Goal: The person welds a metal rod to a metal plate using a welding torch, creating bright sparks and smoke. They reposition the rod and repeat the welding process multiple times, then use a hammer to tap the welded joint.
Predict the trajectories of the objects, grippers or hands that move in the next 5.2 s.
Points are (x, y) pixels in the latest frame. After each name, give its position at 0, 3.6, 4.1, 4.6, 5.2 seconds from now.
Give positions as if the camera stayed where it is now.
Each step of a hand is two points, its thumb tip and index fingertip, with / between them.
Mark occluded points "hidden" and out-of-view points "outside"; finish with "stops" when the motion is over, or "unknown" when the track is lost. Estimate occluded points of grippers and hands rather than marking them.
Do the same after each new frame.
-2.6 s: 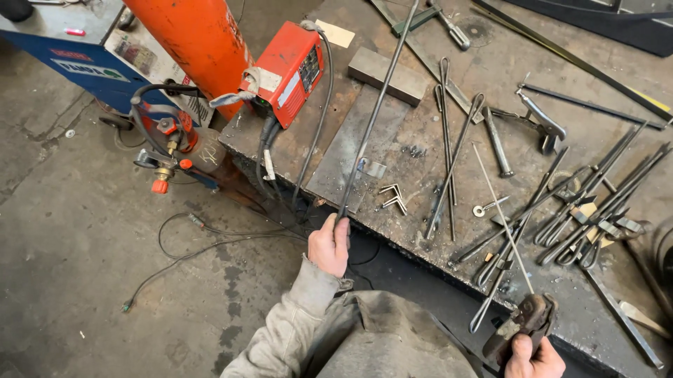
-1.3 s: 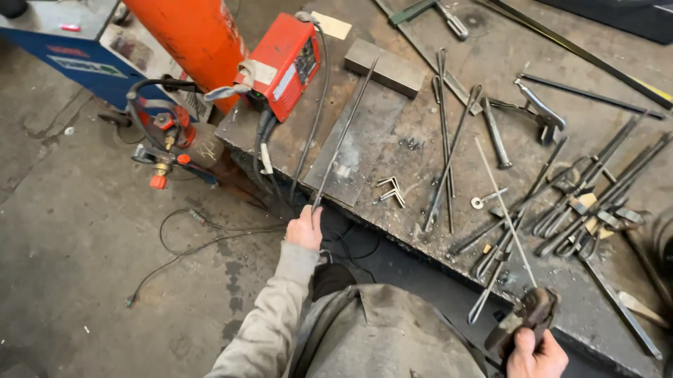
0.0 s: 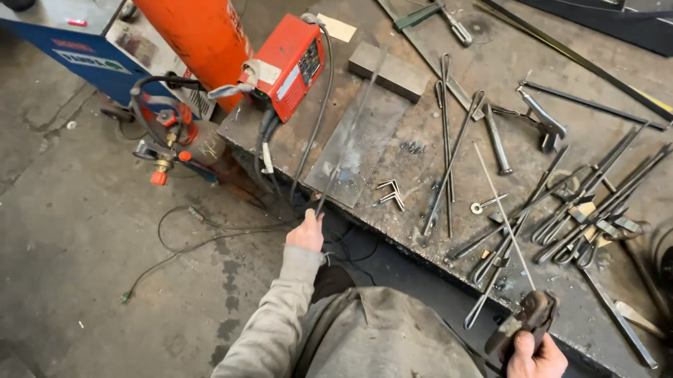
long metal rod with looped handle and welded tab: (350, 131) (395, 68) (405, 71) (377, 101) (378, 116)
welding electrode holder with electrode: (525, 323) hidden hidden (527, 334) (575, 256)
left hand: (322, 216)/(313, 219) (335, 195)/(313, 189) (338, 195)/(316, 189) (329, 205)/(309, 198) (333, 232)/(331, 231)

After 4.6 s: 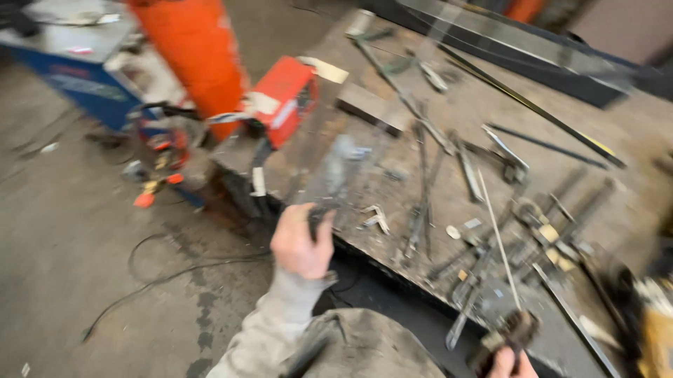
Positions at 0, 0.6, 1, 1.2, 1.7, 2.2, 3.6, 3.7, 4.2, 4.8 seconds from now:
long metal rod with looped handle and welded tab: (381, 121) (374, 136) (351, 123) (329, 113) (329, 168) (342, 194) (346, 181) stops
welding electrode holder with electrode: (507, 338) (549, 262) (539, 265) (545, 261) (502, 250) stops
small steel eye bolt: (462, 228) (462, 228) (462, 228) (462, 228) (462, 227) (429, 201) (366, 191) (349, 200) (347, 200) (363, 195)
left hand: (331, 214)/(314, 206) (329, 242)/(326, 241) (336, 248)/(335, 249) (331, 245)/(328, 244) (313, 256)/(308, 256) (321, 245)/(312, 243) (324, 235)/(317, 245) stops
right hand: (511, 350)/(501, 343) (515, 288)/(541, 283) (507, 292)/(531, 288) (513, 286)/(531, 281) (469, 223)/(464, 222) (428, 202)/(440, 188) (370, 192)/(371, 190) (359, 199)/(361, 196) (355, 200)/(359, 199) (357, 195)/(360, 195)

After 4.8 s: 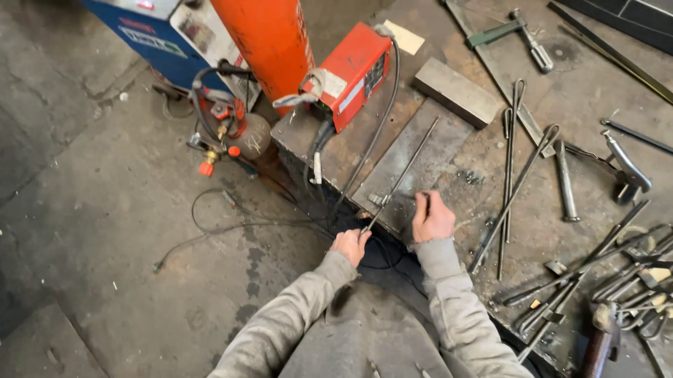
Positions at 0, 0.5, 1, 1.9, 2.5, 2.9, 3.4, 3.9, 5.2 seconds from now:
small steel eye bolt: (417, 195) (418, 195) (412, 197) (403, 197) (404, 197) (405, 199) (409, 201) (415, 190) (448, 180)
left hand: (368, 231)/(360, 239) (369, 231)/(361, 238) (368, 232)/(359, 239) (367, 231)/(357, 239) (365, 231)/(358, 236) (365, 233)/(357, 239) (367, 235)/(358, 245) (362, 233)/(355, 252) (362, 233)/(354, 254)
right hand: (410, 195)/(414, 195) (416, 193)/(418, 192) (412, 196)/(416, 195) (403, 197)/(408, 194) (403, 196)/(408, 196) (402, 197)/(407, 198) (409, 203)/(412, 201) (413, 192)/(419, 194) (464, 180)/(466, 179)

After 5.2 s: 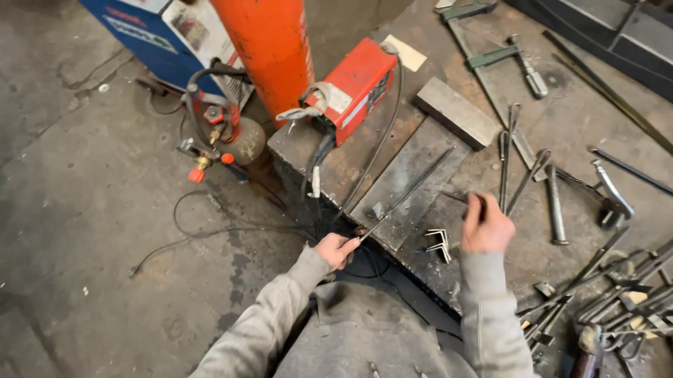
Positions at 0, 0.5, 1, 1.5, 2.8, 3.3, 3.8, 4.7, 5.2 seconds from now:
long metal rod with looped handle and welded tab: (405, 196) (463, 173) (476, 163) (421, 158) (419, 206) (430, 212) (425, 212) (456, 247) (436, 208)
welding electrode holder with electrode: (589, 352) (589, 352) (589, 352) (581, 365) hidden hidden outside outside outside
small steel eye bolt: (457, 197) (467, 219) (460, 215) stops
left hand: (359, 240)/(349, 260) (372, 244)/(358, 266) (379, 235)/(364, 248) (388, 202)/(380, 211) (380, 253)/(370, 276) (384, 251)/(374, 273) (385, 253)/(376, 276) (396, 281)/(384, 301) (397, 254)/(392, 276)
right hand: (468, 197)/(469, 196) (470, 223)/(478, 214) (504, 306)/(519, 306) outside unknown

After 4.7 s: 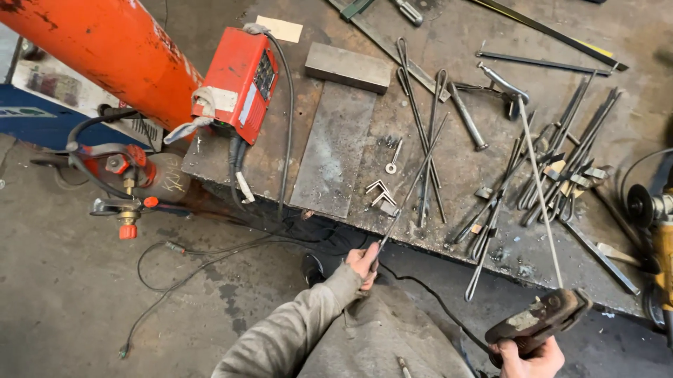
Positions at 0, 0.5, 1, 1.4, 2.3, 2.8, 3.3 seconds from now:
long metal rod with looped handle and welded tab: (411, 187) (378, 160) (380, 165) (380, 180) (376, 157) (392, 179) (395, 151)
welding electrode holder with electrode: (538, 319) (535, 316) (522, 308) (512, 300) (506, 287) (509, 288) (513, 288)
small metal angle brackets: (380, 192) (380, 192) (380, 192) (380, 192) (380, 192) (377, 166) (380, 165)
left hand: (373, 243)/(371, 266) (363, 218)/(368, 240) (367, 217)/(372, 238) (370, 216)/(371, 239) (366, 212)/(374, 238) (382, 206)/(390, 233) (386, 196)/(395, 223)
right hand: (510, 340)/(514, 328) (507, 335)/(511, 324) (498, 330)/(504, 316) (491, 321)/(497, 306) (486, 310)/(491, 299) (489, 311)/(494, 300) (495, 313)/(499, 302)

